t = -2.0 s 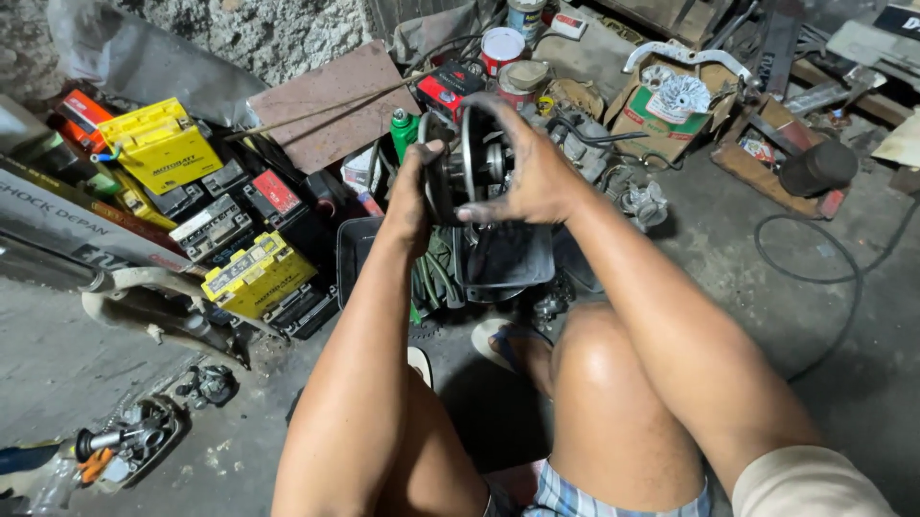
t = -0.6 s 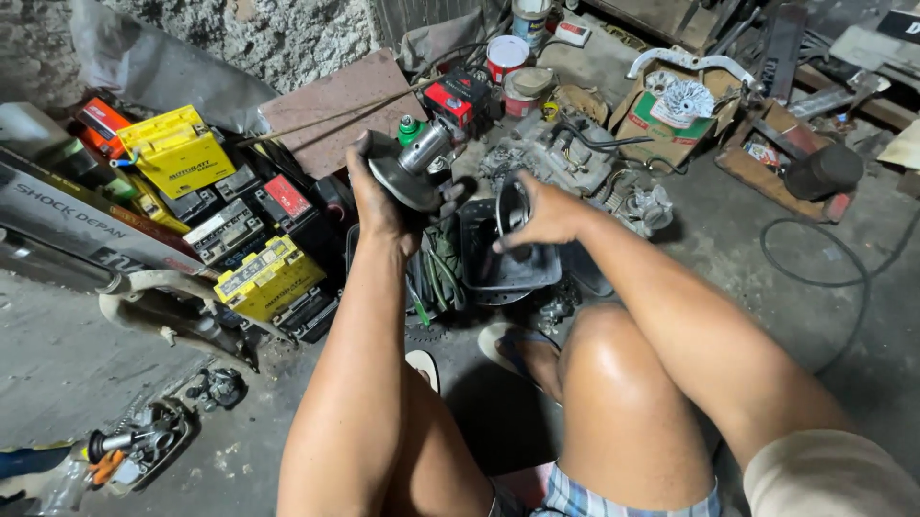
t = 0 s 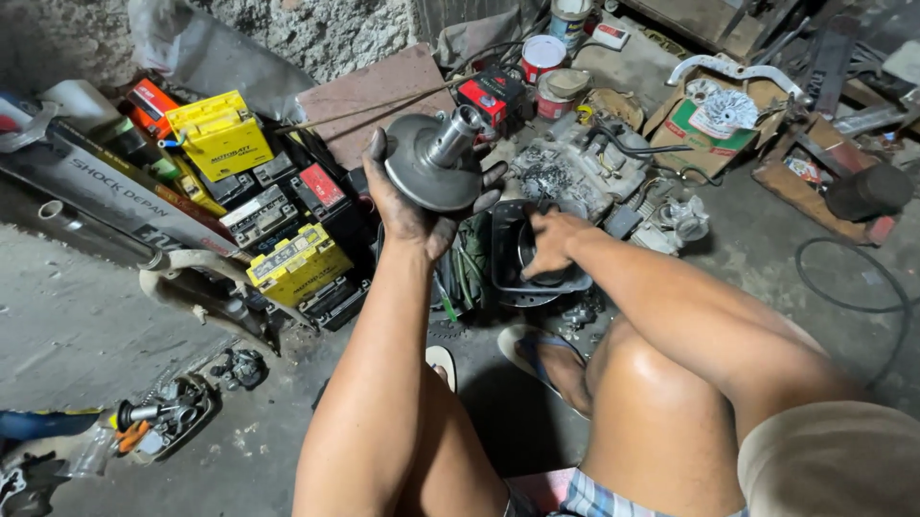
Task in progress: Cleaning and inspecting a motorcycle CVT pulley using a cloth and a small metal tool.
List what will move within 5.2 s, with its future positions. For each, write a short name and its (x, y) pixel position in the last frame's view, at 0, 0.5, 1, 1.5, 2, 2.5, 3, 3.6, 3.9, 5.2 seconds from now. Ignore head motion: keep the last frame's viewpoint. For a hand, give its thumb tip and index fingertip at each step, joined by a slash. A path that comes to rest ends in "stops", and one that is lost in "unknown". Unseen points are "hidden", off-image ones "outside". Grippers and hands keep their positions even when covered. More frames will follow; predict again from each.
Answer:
steel pulley half with tubular shaft: (436, 158) (395, 162) (370, 171) (361, 167) (351, 162) (368, 172) (370, 170) (357, 161) (363, 159) (368, 155)
small wire brush: (441, 290) (441, 290) (448, 259) (457, 222) (467, 176) (445, 159) (448, 165) (447, 186) (449, 199) (434, 189)
left hand: (375, 126)/(438, 130) (337, 132)/(397, 133) (304, 152)/(365, 144) (302, 158)/(344, 145) (294, 178)/(323, 163) (301, 166)/(339, 167) (307, 169)/(342, 156) (290, 166)/(323, 146) (282, 163)/(323, 141) (297, 178)/(334, 141)
right hand: (513, 284)/(534, 224) (506, 264)/(522, 201) (449, 298)/(455, 288) (462, 274)/(465, 262) (491, 205)/(497, 198) (475, 175)/(482, 177) (469, 182)/(472, 189) (468, 204)/(466, 208) (466, 204)/(465, 206) (464, 197)/(462, 203)

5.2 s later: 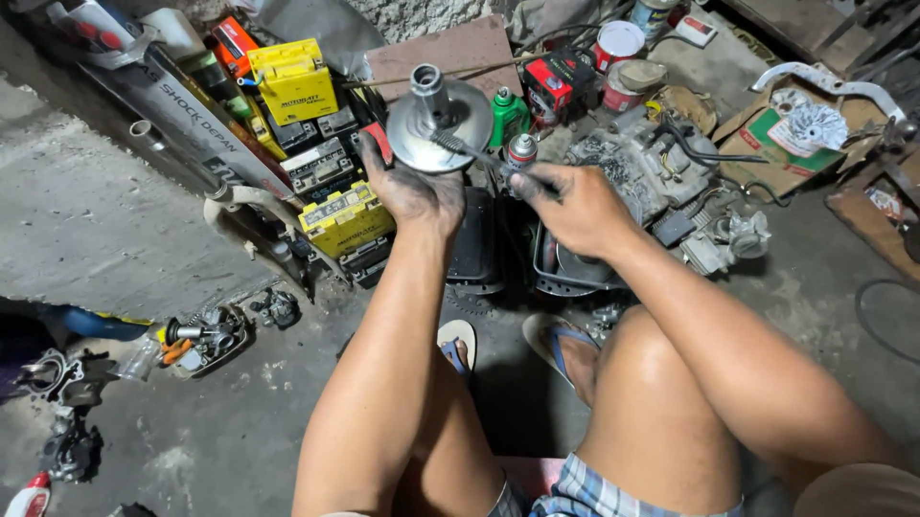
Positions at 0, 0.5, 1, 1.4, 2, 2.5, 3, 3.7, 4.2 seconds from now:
small wire brush: (496, 165) (505, 167) (515, 163) (523, 142) (525, 142) (530, 131) (508, 132) (501, 165) (506, 168)
left hand: (364, 135)/(404, 103) (385, 139)/(408, 116) (351, 130)/(398, 96) (375, 137)/(398, 108) (343, 153)/(400, 107) (349, 150)/(394, 111) (350, 147)/(403, 109) (334, 158)/(376, 117) (332, 157)/(373, 125)
right hand: (524, 178)/(520, 184) (526, 184)/(525, 187) (535, 177)/(529, 186) (540, 164)/(542, 172) (541, 166)/(540, 176) (547, 156)/(545, 169) (531, 164)/(526, 167) (533, 188)/(528, 187) (540, 185)/(534, 183)

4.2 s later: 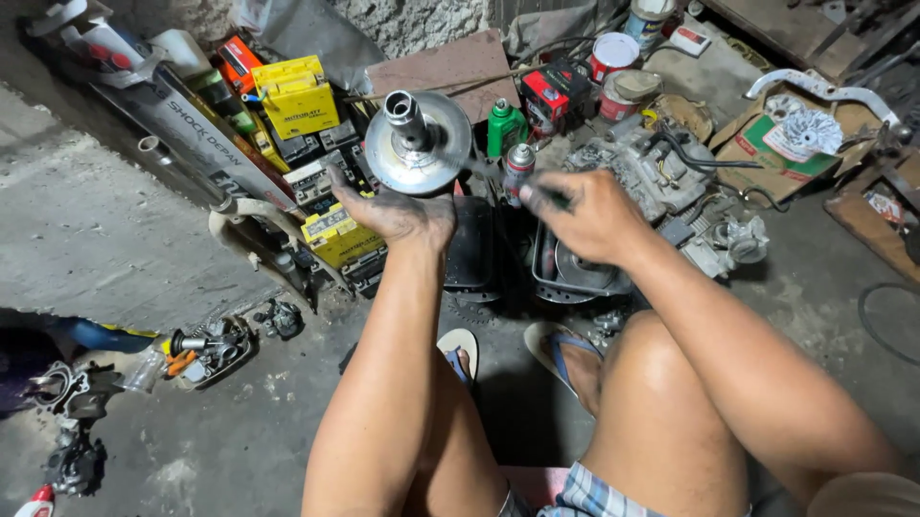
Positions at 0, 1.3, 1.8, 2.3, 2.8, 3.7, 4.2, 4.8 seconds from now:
steel pulley half with tubular shaft: (417, 139) (434, 130) (460, 137) (470, 141) (460, 141) (443, 144) (452, 148) (443, 149)
small wire brush: (503, 178) (483, 184) (479, 182) (483, 178) (494, 172) (517, 144) (524, 158) (521, 161)
left hand: (333, 169)/(374, 139) (344, 163)/(392, 121) (362, 156)/(419, 116) (375, 152)/(442, 118) (359, 155)/(428, 120) (346, 166)/(401, 121) (355, 155)/(420, 126) (353, 159)/(412, 129)
right hand: (536, 194)/(530, 192) (516, 204)/(516, 194) (509, 202)/(510, 191) (514, 199)/(515, 191) (527, 202)/(533, 190) (552, 173)/(549, 171) (548, 177)/(548, 174) (550, 187)/(549, 182)

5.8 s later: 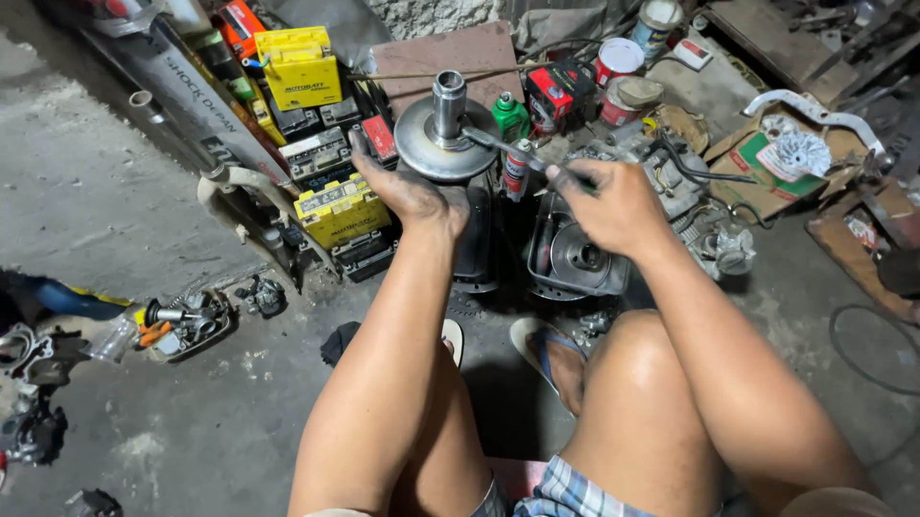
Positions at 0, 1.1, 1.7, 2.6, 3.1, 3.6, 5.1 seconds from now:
steel pulley half with tubular shaft: (447, 134) (442, 135) (445, 129) (448, 129) (458, 126) (464, 131) (472, 136)
small wire brush: (526, 158) (494, 162) (489, 164) (490, 152) (497, 147) (505, 159) (507, 165)
left hand: (352, 135)/(413, 106) (360, 139)/(420, 113) (363, 125)/(409, 100) (360, 139)/(413, 105) (373, 131)/(417, 106) (381, 133)/(425, 111) (389, 116)/(430, 109)
right hand: (566, 174)/(558, 181) (521, 187)/(528, 175) (518, 183)/(532, 182) (524, 176)/(537, 186) (532, 168)/(542, 172) (533, 175)/(544, 175) (535, 181)/(544, 180)

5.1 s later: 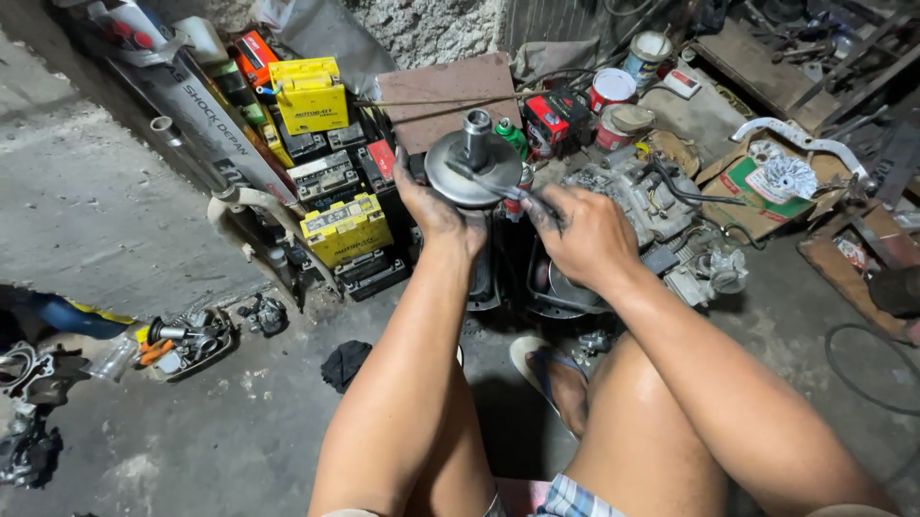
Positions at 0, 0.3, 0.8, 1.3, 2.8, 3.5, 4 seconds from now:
steel pulley half with tubular shaft: (473, 164) (478, 152) (465, 145) (443, 153) (452, 155) (464, 144) (459, 148)
small wire brush: (506, 191) (515, 188) (511, 181) (488, 173) (505, 177) (505, 184) (505, 172)
left hand: (396, 146)/(434, 139) (406, 141)/(445, 137) (387, 144)/(438, 134) (372, 152)/(412, 140) (393, 147)/(412, 146) (399, 139)/(428, 136) (384, 146)/(420, 147)
right hand: (533, 206)/(542, 205) (543, 204)/(553, 202) (537, 205)/(549, 197) (520, 194)/(528, 187) (527, 191)/(544, 192) (535, 200)/(550, 196) (524, 189)/(541, 190)

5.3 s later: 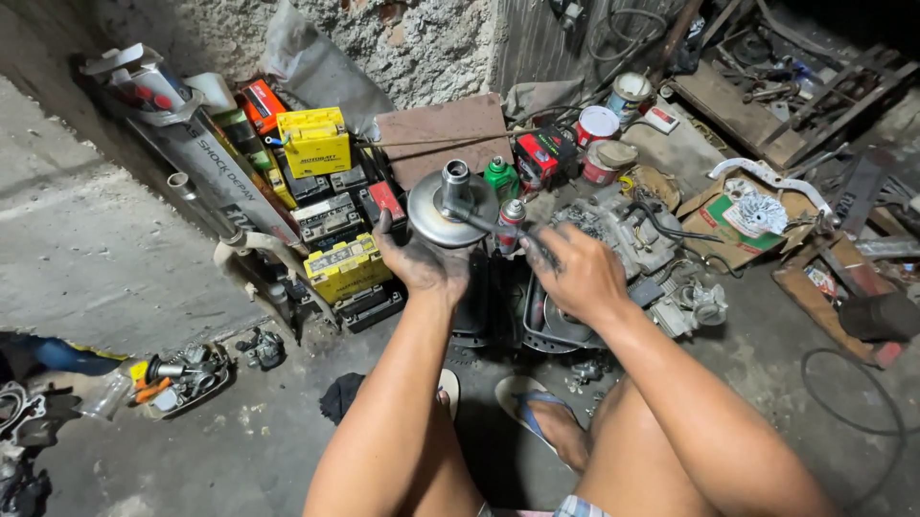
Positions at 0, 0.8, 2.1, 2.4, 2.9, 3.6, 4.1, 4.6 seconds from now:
left hand: (386, 212)/(421, 188) (388, 210)/(429, 191) (384, 210)/(423, 190) (391, 204)/(429, 187) (398, 206)/(424, 219) (398, 207)/(422, 212) (407, 211)/(426, 213) (414, 205)/(433, 201)

